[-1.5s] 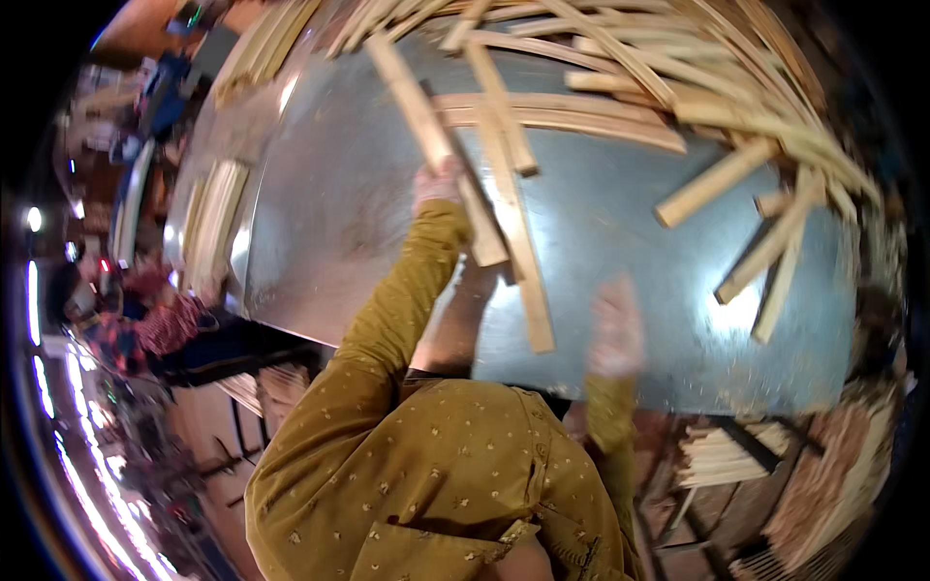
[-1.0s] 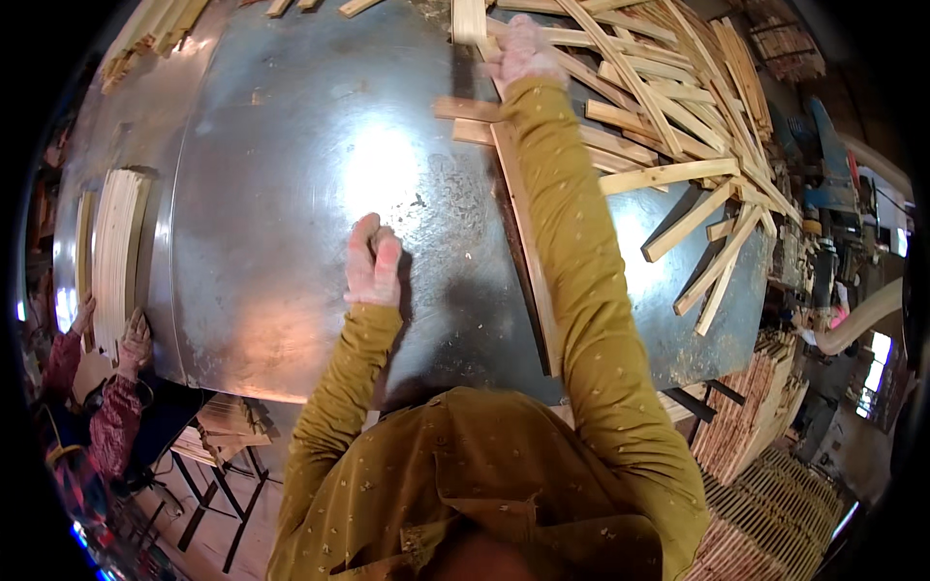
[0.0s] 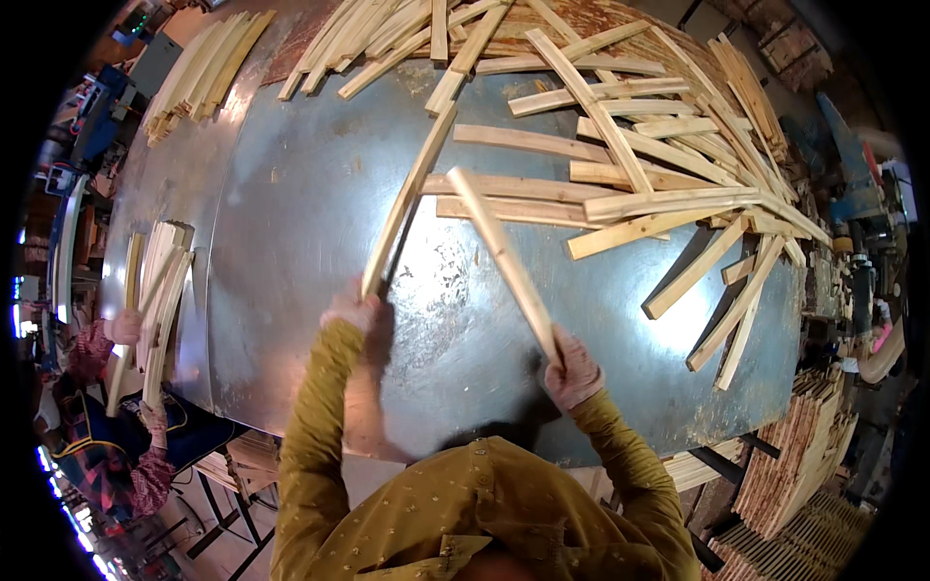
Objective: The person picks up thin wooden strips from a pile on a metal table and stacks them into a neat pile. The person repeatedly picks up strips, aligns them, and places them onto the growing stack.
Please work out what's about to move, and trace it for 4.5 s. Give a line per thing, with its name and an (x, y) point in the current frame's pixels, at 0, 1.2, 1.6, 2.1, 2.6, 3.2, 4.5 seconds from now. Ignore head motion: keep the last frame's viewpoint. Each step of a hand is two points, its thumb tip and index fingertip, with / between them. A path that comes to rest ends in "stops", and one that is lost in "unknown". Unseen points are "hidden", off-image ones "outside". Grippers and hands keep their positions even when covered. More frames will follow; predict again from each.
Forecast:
pale wooden strip: (506, 261) (365, 258) (357, 284) (362, 269) (363, 257) (335, 284) (327, 208)
pale wooden strip: (404, 203) (346, 254) (340, 288) (345, 272) (353, 262) (326, 286) (310, 218)
pale wooden strip: (596, 109) (558, 4) (424, 189) (452, 186) (381, 261) (357, 282) (322, 256)
pale wooden strip: (671, 203) (671, 203) (671, 203) (671, 203) (671, 203) (425, 158) (256, 345)
left hand: (364, 297)/(358, 275) (396, 359)/(385, 337) (398, 377)/(377, 351) (406, 355)/(395, 334) (399, 317)/(386, 304) (367, 377)/(339, 356) (263, 339)/(252, 320)
right hand: (558, 364)/(559, 325) (533, 0)/(543, 1) (482, 221)/(475, 193) (478, 268)/(486, 230) (434, 374)/(425, 347) (473, 169)/(483, 139) (348, 321)/(341, 292)

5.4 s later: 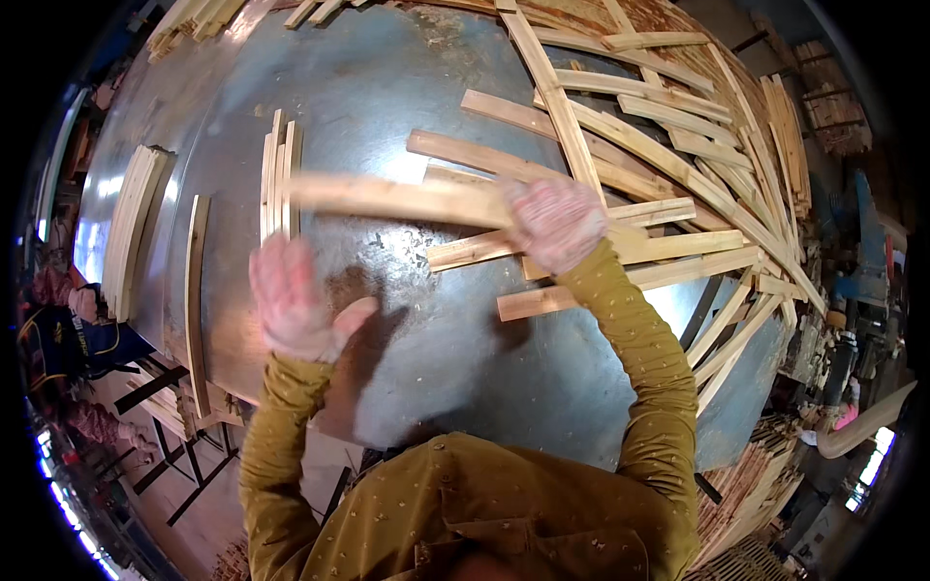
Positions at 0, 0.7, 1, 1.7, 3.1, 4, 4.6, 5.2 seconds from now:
pale wooden strip: (462, 205) (372, 227) (363, 237) (328, 235) (237, 225) stops
pale wooden strip: (554, 96) (577, 111) (594, 161) (430, 240) (302, 80) hidden hidden hidden
pale wooden strip: hidden hidden hidden hidden hidden (412, 253) (351, 269) (337, 254)
tan wooden strip: hidden hidden hidden hidden hidden hidden (422, 232) (238, 282)
left hand: (350, 294)/(299, 246) (371, 188)/(357, 186) (354, 203)/(345, 194) (367, 287)/(334, 254) (319, 150)/(329, 134) (403, 319)/(406, 302) (359, 270)/(362, 260) (235, 287)/(226, 246)
right hand: (523, 213)/(536, 166) (585, 210)/(610, 177) (542, 198)/(563, 177) (441, 298)/(435, 284) (395, 312)/(401, 287) (634, 182)/(664, 152) (417, 254)/(421, 253) (359, 279)/(342, 249)

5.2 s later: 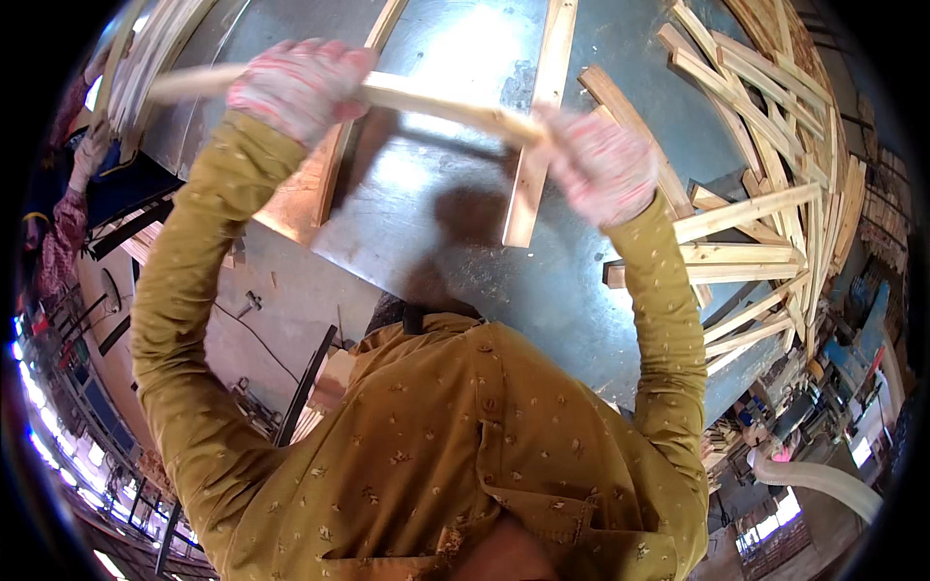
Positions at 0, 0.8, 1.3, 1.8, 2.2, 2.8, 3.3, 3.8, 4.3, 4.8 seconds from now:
pale wooden strip: (344, 123) (303, 58) (248, 89) (248, 89) (248, 89) (248, 89) (248, 89) (253, 68) (260, 75) (263, 82)
pale wooden strip: (543, 109) (518, 96) (517, 75) (307, 53) (280, 54) (262, 93) (262, 93) (266, 70) (272, 77) (275, 86)
tan wooden strip: (392, 90) (360, 61) stops
pale wooden strip: hidden (745, 170) (745, 170) (745, 170) (795, 196) (696, 140) (559, 108) (365, 82) stops
pale wooden strip: hidden (731, 131) (731, 131) (731, 131) (731, 131) (664, 122) (489, 99) (279, 63) (282, 71) hidden
reddish wooden strip: (649, 152) (649, 152) (649, 152) (649, 152) (649, 152) (649, 152) (649, 152) (649, 152) (627, 115) (534, 129)
knotty reddish wooden strip: (639, 176) (639, 176) (639, 176) (639, 176) (639, 176) (639, 176) (639, 176) (639, 176) (617, 157) (568, 148)
left hand: (348, 101)/(357, 48) (310, 64)/(284, 64) (373, 125)/(334, 84) (271, 127)/(259, 88) (267, 129)/(256, 105) (355, 134)/(344, 106) (437, 178)/(420, 148) (253, 173)/(216, 142) (262, 161)/(221, 151) (512, 197)/(503, 168)
right hand: (556, 144)/(558, 107) (519, 154)/(499, 136) (486, 154)/(465, 145) (669, 159)/(717, 174) (712, 170)/(739, 196) (608, 195)/(605, 148) (492, 208)/(502, 193) (461, 161)/(508, 117) (628, 208)/(672, 154) (589, 120)/(569, 102)

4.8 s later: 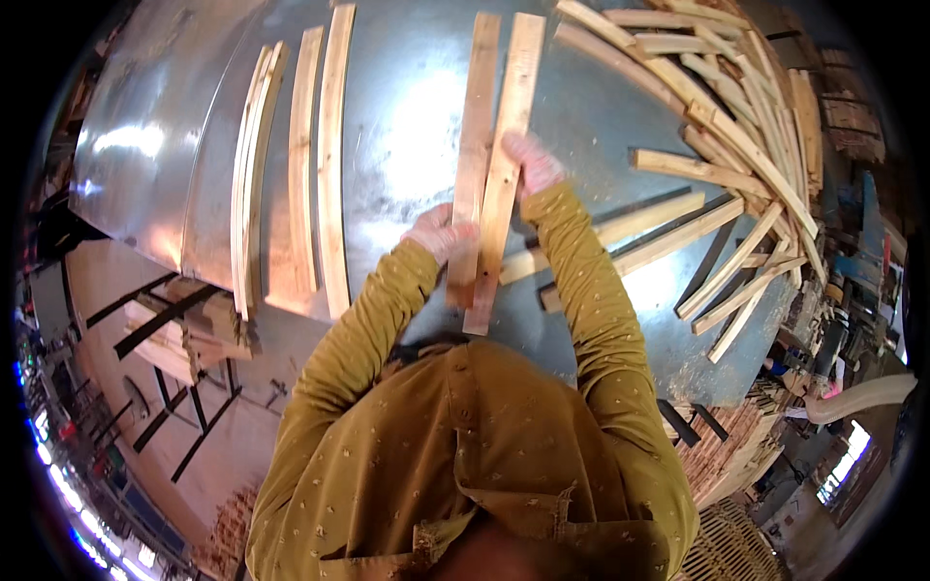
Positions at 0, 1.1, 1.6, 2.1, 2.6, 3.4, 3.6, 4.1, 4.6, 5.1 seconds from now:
tan wooden strip: (301, 160) (325, 137) (329, 153) (336, 185) stops
pale wooden strip: (331, 160) (341, 143) (344, 153) (351, 180) stops
reddish wooden strip: (472, 160) hidden (343, 162) (343, 190) (343, 190) (343, 190) (343, 190) (343, 190) (343, 190) hidden
knotty reddish wooden strip: (506, 167) (441, 180) (358, 166) (373, 190) stops
pale wooden strip: hidden hidden (736, 178) (683, 131) (607, 113) outside hidden hidden hidden hidden
yellowish wooden strip: hidden hidden hidden hidden hidden (640, 85) (648, 106) (550, 165) (433, 166) (384, 165)
pale wooden strip: hidden hidden hidden hidden hidden (642, 121) (640, 151) (570, 184) (553, 201) (398, 165)
left hand: (471, 224)/(463, 203) (365, 228)/(318, 199) (346, 273)/(304, 234) (493, 242)/(465, 208) (630, 237)/(587, 175) (527, 9)/outside outside (596, 195)/(599, 201) (454, 242)/(423, 232) (379, 269)/(315, 243)
right hand: (514, 136)/(497, 128) (422, 203)/(454, 177) (557, 170)/(583, 128) (686, 163)/(686, 132) (618, 184)/(618, 155) (712, 179)/(725, 166) (712, 204)/(724, 188) (628, 270)/(643, 223) (553, 315)/(550, 285) (435, 331)/(427, 284)

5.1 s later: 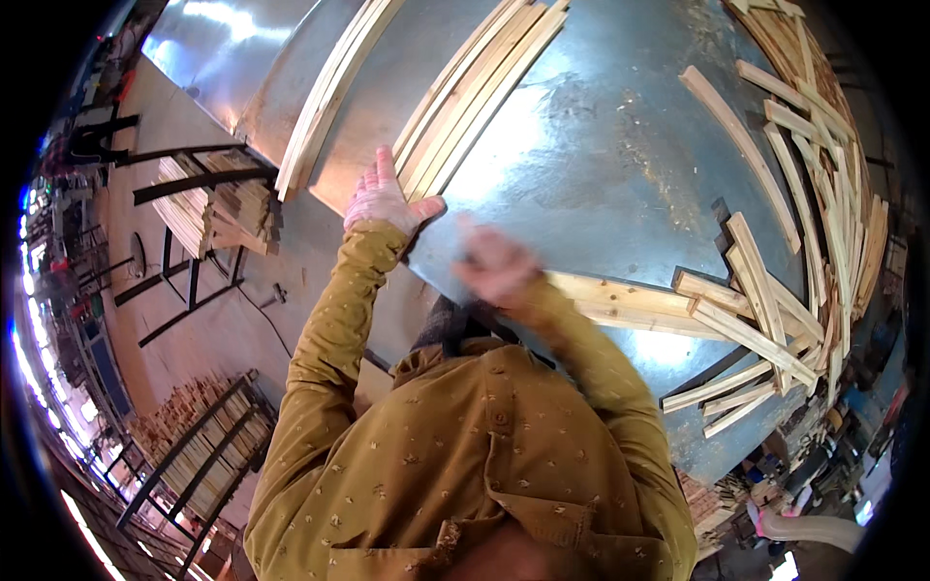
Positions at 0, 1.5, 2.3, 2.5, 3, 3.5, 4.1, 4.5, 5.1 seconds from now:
knotty yellow wooden strip: (618, 295) (490, 124) (467, 135) (461, 138) hidden hidden hidden hidden hidden
knotty pale wooden strip: (625, 317) (512, 127) (484, 137) (475, 141) hidden hidden hidden hidden hidden
tan wooden strip: hidden hidden (422, 116) (366, 54) (376, 26) (407, 35) (471, 60) (471, 60) hidden
pale wooden strip: hidden hidden hidden hidden hidden (726, 197) (691, 140) (576, 160) (459, 148)
yellowish wooden strip: hidden hidden hidden hidden hidden (743, 227) (699, 235) (634, 230) (480, 157)
left hand: (436, 198)/(379, 147) (436, 209)/(415, 191) (348, 287)/(317, 260) (342, 244)/(329, 215) (308, 171)/(277, 136) (661, 272)/(652, 210) (709, 190)/(701, 186) (594, 179)/(572, 170) (404, 135)/(368, 115)
right hand: (467, 286)/(478, 235) (483, 193)/(501, 177) outside outside (714, 266)/(748, 243) (736, 231)/(748, 223) (682, 303)/(712, 265) (607, 273)/(615, 244) (460, 160)/(507, 152)

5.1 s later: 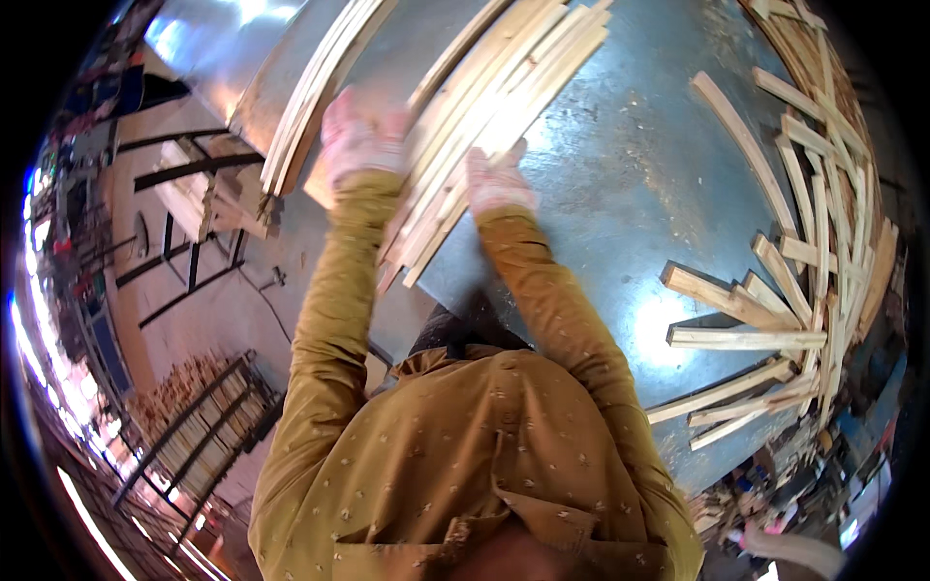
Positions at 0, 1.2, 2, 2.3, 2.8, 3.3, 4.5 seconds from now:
pale wooden strip: (745, 338) (622, 160) (568, 166) (568, 166) hidden hidden hidden
tan wooden strip: hidden (756, 233) (694, 209) (589, 197) (539, 191) (507, 153) (507, 153)
pale strip with reddish end: hidden hidden (703, 271) (652, 232) (577, 203) (586, 176) outside
knotty tan wooden strip: hidden hidden (755, 236) (706, 195) (625, 156) (629, 149) (537, 149)
pale wooden strip: hidden hidden (777, 282) (777, 282) (777, 282) (777, 282) (743, 248)
left hand: (421, 123)/(385, 101) (566, 223)/(563, 183) (694, 306)/(676, 283) (597, 252)/(574, 230) (552, 246)/(534, 201) (543, 235)/(536, 256) (366, 17)/(357, 21)
right hand: (477, 151)/(525, 145) (791, 302)/(807, 291) (744, 236)/(724, 222) (673, 205)/(658, 194) (614, 155)/(593, 153) (604, 157)/(589, 165) (694, 277)/(714, 267)

